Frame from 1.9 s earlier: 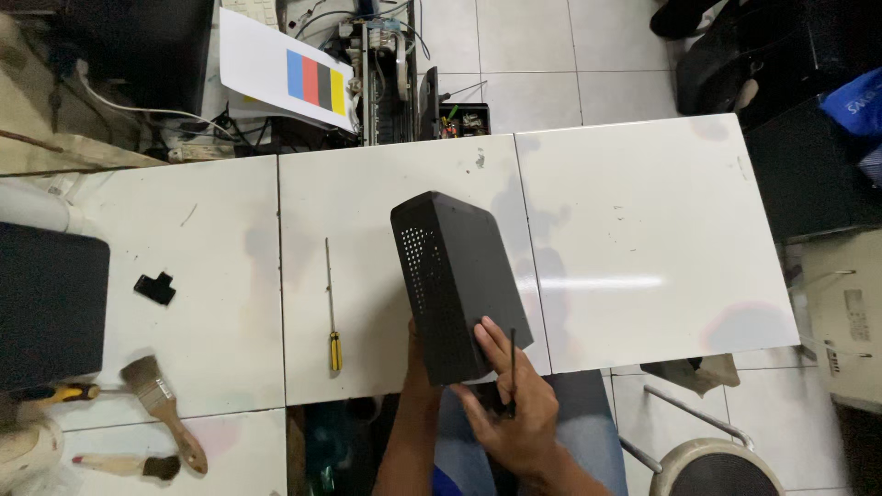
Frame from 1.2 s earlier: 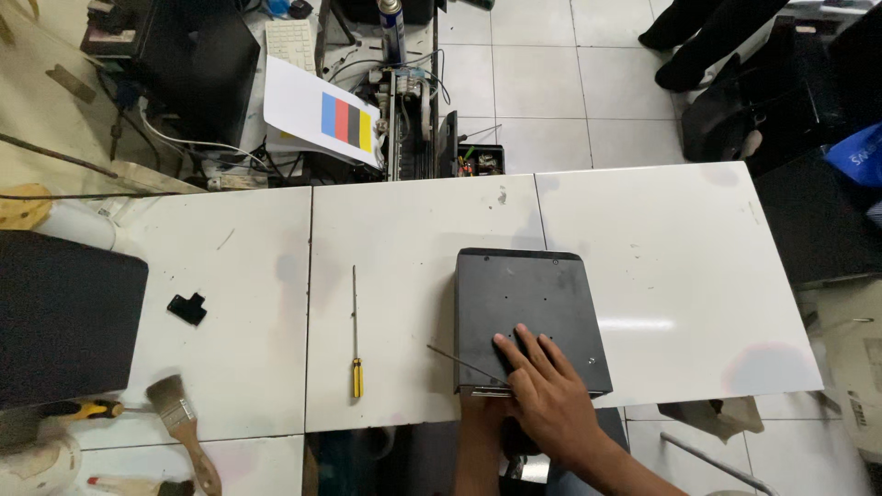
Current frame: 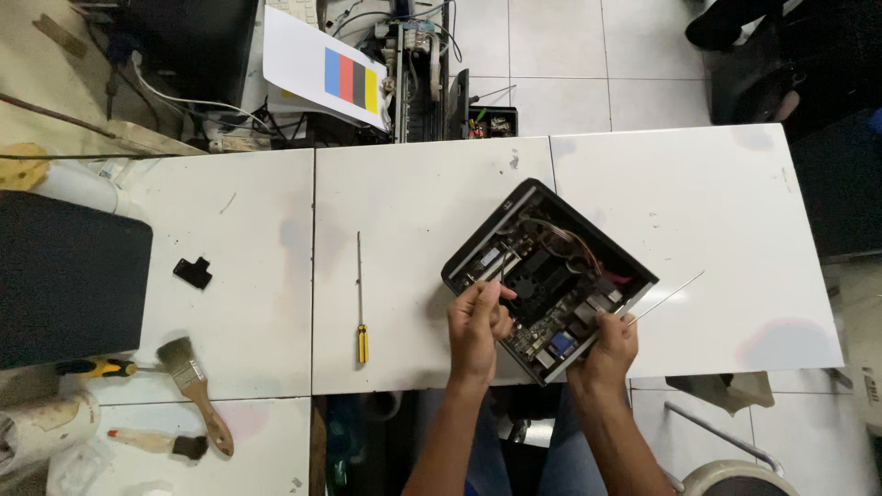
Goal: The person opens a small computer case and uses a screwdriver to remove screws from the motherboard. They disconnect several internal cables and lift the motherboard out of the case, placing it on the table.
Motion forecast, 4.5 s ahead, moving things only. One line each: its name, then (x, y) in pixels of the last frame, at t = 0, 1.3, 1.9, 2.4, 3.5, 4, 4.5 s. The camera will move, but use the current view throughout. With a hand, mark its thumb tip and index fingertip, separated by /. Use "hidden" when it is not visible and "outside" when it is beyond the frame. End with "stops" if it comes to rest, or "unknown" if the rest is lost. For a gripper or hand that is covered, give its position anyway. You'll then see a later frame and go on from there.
small black computer case: (549, 280) (477, 309) stops
green-handled screwdriver: (642, 314) (557, 343) (600, 347) (590, 344) stops
motherboard with fan and cables: (546, 292) (481, 314) (484, 314) (473, 316) (480, 319) stops
left hand: (495, 284)/(516, 296) (495, 328)/(492, 295) (497, 323)/(492, 295) (388, 265)/(403, 247) (521, 347)/(522, 288) (503, 359)/(518, 290) (505, 319)/(500, 329)
right hand: (600, 307)/(613, 320) (565, 374)/(570, 356) (609, 360)/(609, 355) (593, 357)/(592, 351) (603, 358)/(599, 352) (592, 375)/(595, 361) (603, 371)/(607, 359)

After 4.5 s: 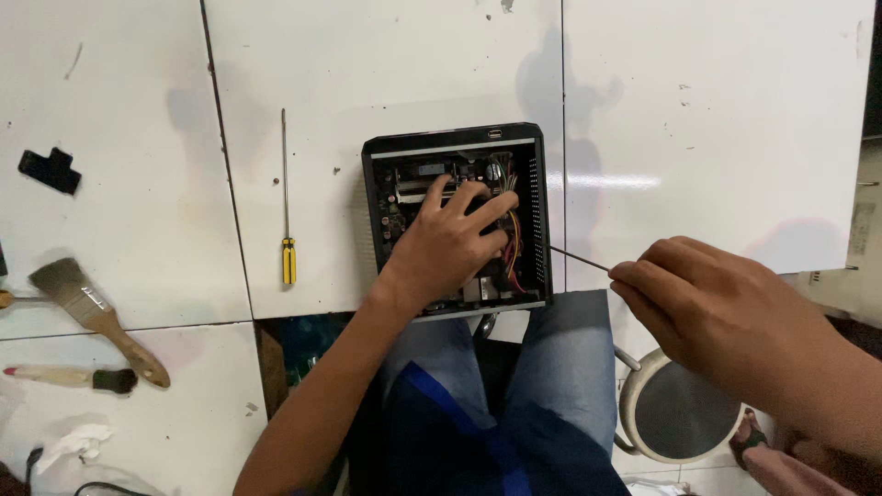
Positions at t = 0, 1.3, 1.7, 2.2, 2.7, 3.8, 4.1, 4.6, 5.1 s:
small black computer case: (459, 222) (459, 222) (481, 225) (476, 230) (477, 229) (484, 220) stops
green-handled screwdriver: (608, 270) (590, 268) (639, 256) (528, 233) (486, 219) (639, 226) (653, 225) (671, 230) (663, 232)
motherboard with fan and cables: (458, 231) (464, 242) (470, 237) (470, 237) (470, 237) (484, 239) (494, 230) (464, 190) (451, 169)
left hand: (494, 227)/(487, 240) (488, 242)/(504, 230) (406, 170)/(439, 134) (385, 183)/(409, 163) (378, 170)/(402, 153) (473, 261)/(494, 171) (476, 257)/(483, 136) (423, 170)/(449, 127) (381, 167)/(406, 153)
right hand: (618, 299)/(624, 283) (601, 290)/(602, 277) (647, 267)/(645, 263) (544, 258)/(536, 242) (501, 240)/(493, 224) (662, 251)/(653, 232) (680, 250)/(669, 230) (691, 248)/(679, 231) (681, 255)/(671, 234)

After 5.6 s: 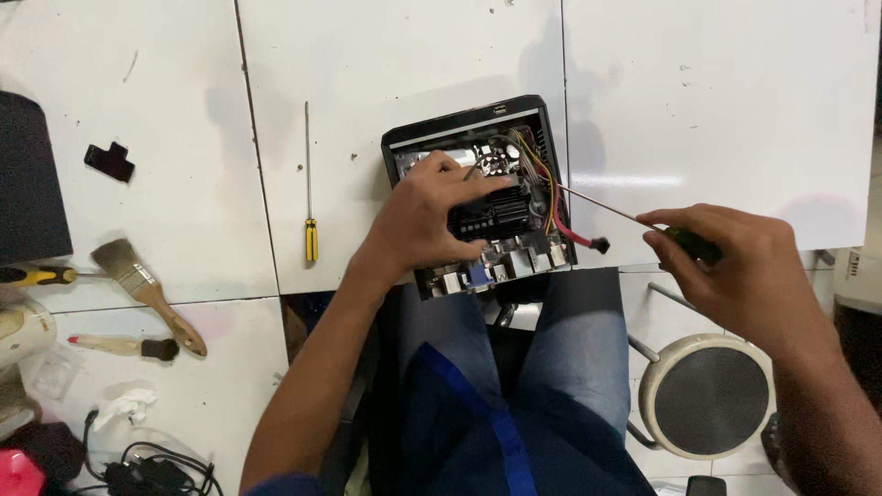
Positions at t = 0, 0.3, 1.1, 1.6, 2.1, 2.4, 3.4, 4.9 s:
green-handled screwdriver: (639, 220) (615, 219) (644, 148) (536, 143) (605, 211) (601, 206) (567, 157) (559, 154)
motherboard with fan and cables: (487, 215) (481, 204) (479, 201) stops
left hand: (480, 240)/(505, 182) (469, 229)/(500, 176) (500, 223)/(501, 148) (499, 221)/(484, 147) (504, 221)/(482, 157) (506, 213)/(484, 144) (500, 218)/(486, 164) (502, 215)/(489, 166)
right hand: (650, 240)/(644, 221) (632, 242)/(619, 222) (662, 169)/(657, 160) (554, 171)/(546, 161) (669, 199)/(619, 220) (650, 181)/(610, 209) (578, 185)/(566, 182) (566, 197)/(556, 185)

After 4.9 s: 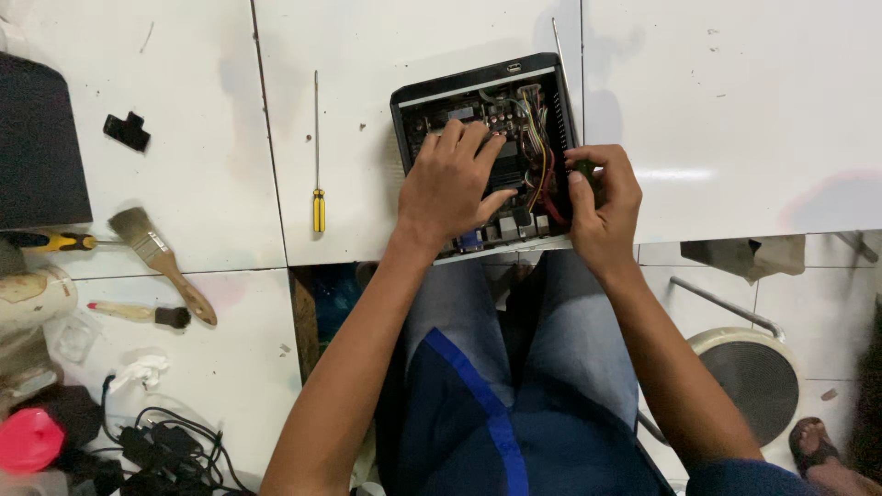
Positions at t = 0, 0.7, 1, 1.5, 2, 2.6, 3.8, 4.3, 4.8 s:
green-handled screwdriver: (572, 121) (564, 124) (557, 137) (595, 133) (591, 167) (591, 174) hidden hidden hidden
right hand: (578, 167)/(569, 155) (598, 165)/(577, 151) (578, 171)/(578, 146) (599, 169)/(591, 149) (591, 173)/(580, 156) (576, 178)/(576, 161) (552, 98)/(543, 99) (555, 95)/(554, 104) (540, 89)/(538, 103)

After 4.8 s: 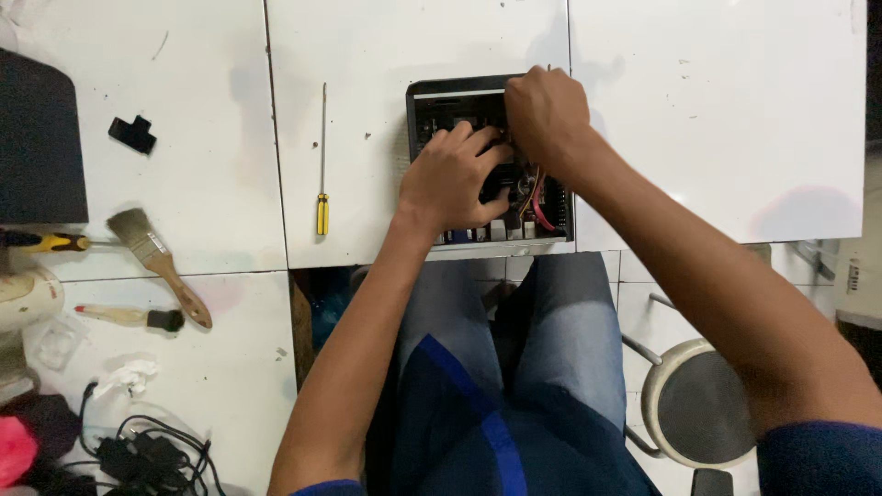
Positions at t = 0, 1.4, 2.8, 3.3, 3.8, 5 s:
right hand: (534, 105)/(532, 118) (545, 110)/(555, 125) (535, 110)/(538, 119) stops

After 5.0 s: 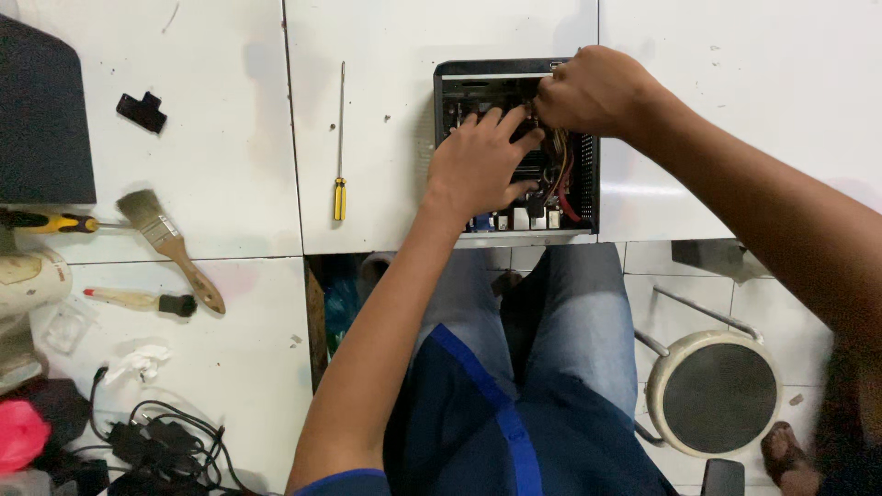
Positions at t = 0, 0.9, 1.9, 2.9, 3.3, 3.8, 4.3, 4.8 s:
left hand: (534, 188)/(538, 134) (535, 187)/(539, 133) (527, 177)/(536, 136) (537, 180)/(538, 134) (528, 175)/(538, 133) (519, 179)/(537, 134) (503, 179)/(538, 136) (531, 181)/(537, 134)

